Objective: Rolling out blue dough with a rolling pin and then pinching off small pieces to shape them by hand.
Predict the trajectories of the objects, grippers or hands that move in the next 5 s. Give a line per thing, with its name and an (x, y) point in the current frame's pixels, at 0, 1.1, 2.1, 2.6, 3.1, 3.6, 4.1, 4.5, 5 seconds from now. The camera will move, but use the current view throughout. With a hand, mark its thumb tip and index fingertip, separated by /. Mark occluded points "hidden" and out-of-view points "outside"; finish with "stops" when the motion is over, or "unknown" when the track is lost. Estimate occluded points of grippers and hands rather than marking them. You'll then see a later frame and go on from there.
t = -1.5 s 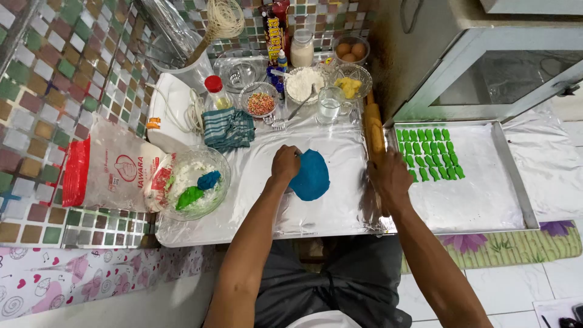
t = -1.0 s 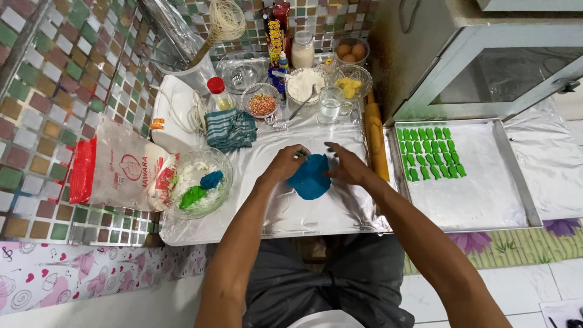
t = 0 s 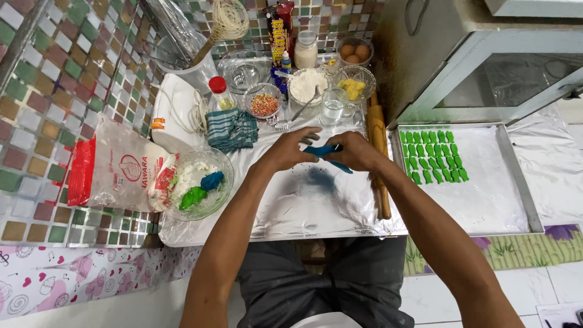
flat sheet of blue dough: (324, 155) (311, 140) (310, 173) stops
wooden rolling pin: (379, 149) (379, 149) (379, 149) (379, 149) (379, 149) (378, 149) (362, 140) (319, 177) (320, 164)
left hand: (320, 160)/(322, 128) (294, 142)/(299, 136) (288, 184)/(293, 176) (309, 181)/(304, 161) (295, 182)/(292, 163) (293, 186)/(293, 169) (293, 182)/(289, 167) (289, 173)/(286, 162) (282, 157)/(276, 146)
right hand: (325, 158)/(323, 152) (327, 145)/(320, 136) (319, 193)/(315, 181) (318, 180)/(321, 159) (360, 163)/(376, 149) (372, 169)/(390, 149) (363, 182)/(376, 156) (342, 196)/(329, 176) (352, 171)/(350, 151)

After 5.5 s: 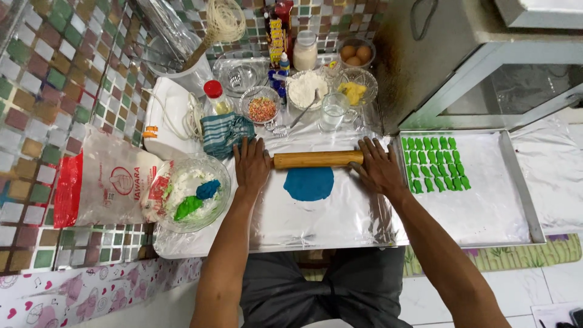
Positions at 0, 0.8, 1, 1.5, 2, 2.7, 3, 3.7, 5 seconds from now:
wooden rolling pin: (318, 159) (320, 182) (320, 180) (319, 164) (318, 156) (316, 152) (316, 153) (317, 166) (314, 153)
left hand: (266, 150)/(261, 139) (270, 189)/(270, 171) (270, 186)/(270, 169) (271, 157)/(265, 145) (268, 151)/(261, 134) (269, 146)/(261, 131) (269, 145)/(262, 132) (269, 163)/(267, 146) (268, 147)/(263, 132)
right hand: (351, 164)/(360, 140) (368, 202)/(369, 171) (366, 199)/(368, 169) (363, 175)/(363, 145) (361, 161)/(361, 136) (350, 151)/(356, 131) (350, 150)/(355, 134) (351, 176)/(359, 154) (351, 147)/(354, 135)

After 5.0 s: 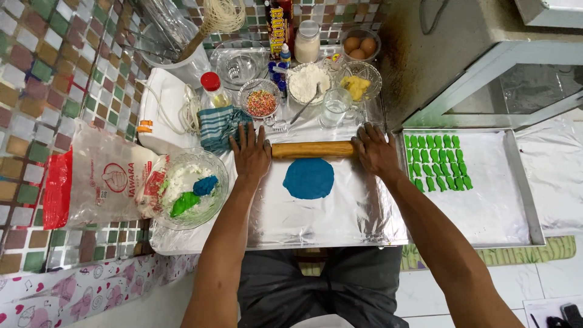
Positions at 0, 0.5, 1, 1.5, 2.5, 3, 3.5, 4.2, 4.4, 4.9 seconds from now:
wooden rolling pin: (314, 149) (316, 154) (317, 160) (316, 175) (310, 157) (309, 152) (310, 155) (313, 169) (313, 170) (311, 157)
left hand: (267, 142)/(262, 126) (270, 151)/(269, 142) (263, 170)/(264, 158) (263, 194)/(264, 182) (259, 157)/(256, 136) (258, 151)/(253, 127) (258, 154)/(253, 130) (263, 175)/(261, 157) (264, 176)/(262, 158) (260, 153)/(256, 135)
right hand: (353, 144)/(356, 131) (356, 154)/(360, 137) (369, 170)/(365, 149) (368, 171)/(359, 155) (357, 144)/(354, 129) (355, 140)/(354, 126) (356, 142)/(355, 128) (361, 161)/(358, 142) (362, 163)/(359, 144) (358, 147)/(356, 136)

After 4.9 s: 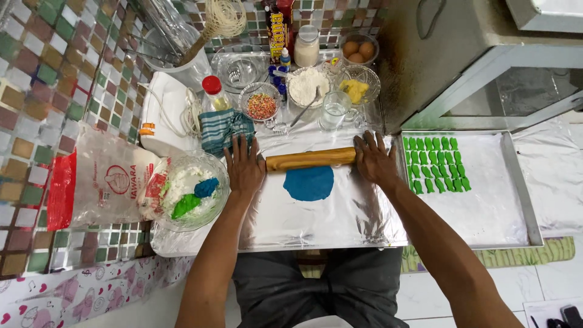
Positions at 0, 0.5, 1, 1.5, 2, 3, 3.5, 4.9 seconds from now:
wooden rolling pin: (311, 159) (309, 151) (310, 157) (316, 145) (321, 181) (322, 164) (322, 159) (322, 174)
left hand: (260, 155)/(256, 138) (259, 144)/(249, 126) (260, 174)/(262, 155) (262, 155)/(263, 143) (267, 183)/(273, 173) (274, 150)/(269, 133) (272, 146)/(267, 130) (272, 168)/(266, 148)
right hand: (357, 149)/(355, 138) (357, 140)/(355, 128) (359, 161)/(356, 143) (367, 152)/(367, 139) (374, 184)/(372, 178) (370, 160)/(371, 139) (373, 147)/(362, 135) (372, 166)/(372, 143)

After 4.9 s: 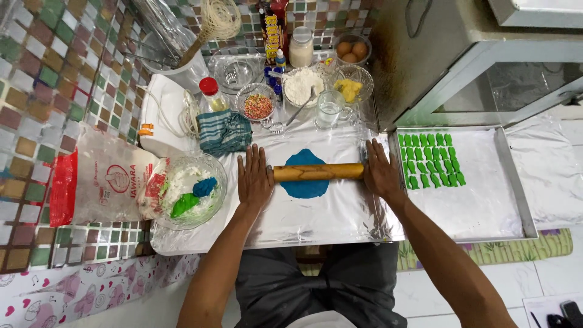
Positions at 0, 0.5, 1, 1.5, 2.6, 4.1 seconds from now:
wooden rolling pin: (318, 172) (319, 179) (319, 183) (320, 188) (320, 191) (343, 132)
left hand: (269, 166)/(262, 147) (272, 180)/(265, 167) (272, 189)/(266, 180) (270, 195)/(268, 188) (271, 198)/(269, 189) (283, 169)/(270, 146)
right hand: (367, 163)/(367, 141) (366, 173)/(369, 153) (367, 180)/(369, 161) (368, 186)/(370, 168) (368, 190)/(366, 176) (370, 184)/(372, 175)

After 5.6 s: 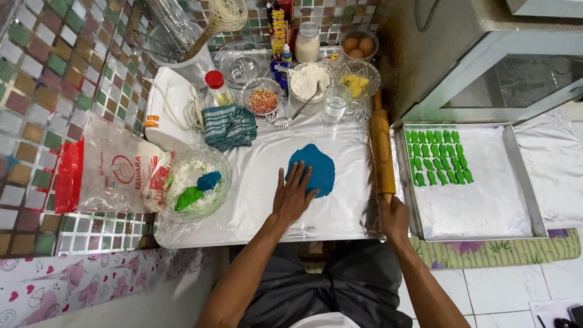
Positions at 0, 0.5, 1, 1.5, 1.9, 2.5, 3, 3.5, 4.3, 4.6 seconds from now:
small metal cookie cutter: hidden hidden hidden hidden (356, 122) (319, 141) (278, 159) (259, 132) (272, 121) (271, 123)
left hand: (319, 189)/(312, 167) (291, 176)/(285, 158) (283, 171)/(271, 155) (281, 170)/(271, 156) (282, 170)/(271, 156) (282, 171)/(271, 157) (276, 158)/(276, 151) (264, 131)/(261, 127) (281, 131)/(280, 130) (278, 133)/(277, 125)
right hand: (381, 197)/(382, 206) (387, 190)/(389, 193) (375, 172)/(387, 162) (355, 123)/(359, 119) (359, 126)/(365, 126) (322, 150)/(321, 145) (285, 166)/(281, 158) (312, 170)/(309, 160) (331, 168)/(328, 159) (330, 169)/(329, 160)

